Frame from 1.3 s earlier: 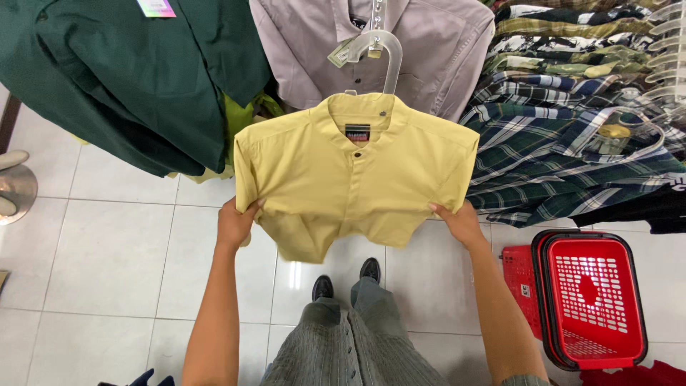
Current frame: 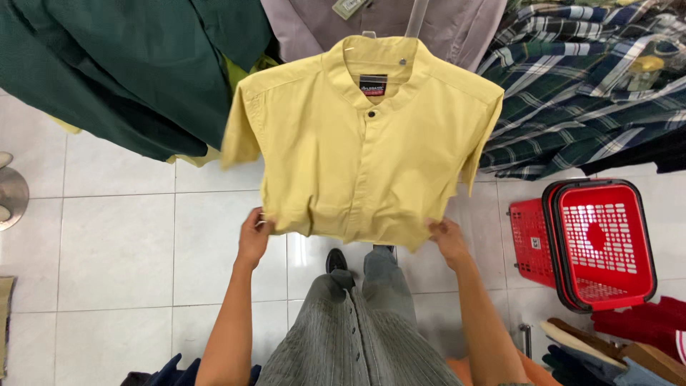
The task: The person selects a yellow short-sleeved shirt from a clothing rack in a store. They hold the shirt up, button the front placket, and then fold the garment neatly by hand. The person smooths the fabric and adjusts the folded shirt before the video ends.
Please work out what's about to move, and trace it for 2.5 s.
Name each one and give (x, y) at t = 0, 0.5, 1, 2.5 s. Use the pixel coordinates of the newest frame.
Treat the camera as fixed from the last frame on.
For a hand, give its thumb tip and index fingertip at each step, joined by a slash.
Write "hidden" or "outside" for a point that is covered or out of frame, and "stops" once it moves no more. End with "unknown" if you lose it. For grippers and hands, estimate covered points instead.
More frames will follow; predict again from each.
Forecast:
yellow short-sleeved shirt on a clear hanger: (362, 150) (363, 158) (351, 151) (380, 107)
left hand: (277, 220)/(274, 212) (273, 231)/(270, 226) (267, 234)/(256, 222) (344, 76)/(343, 69)
right hand: (421, 222)/(424, 216) (435, 229)/(438, 228) (456, 239)/(454, 240) (463, 44)/(453, 51)

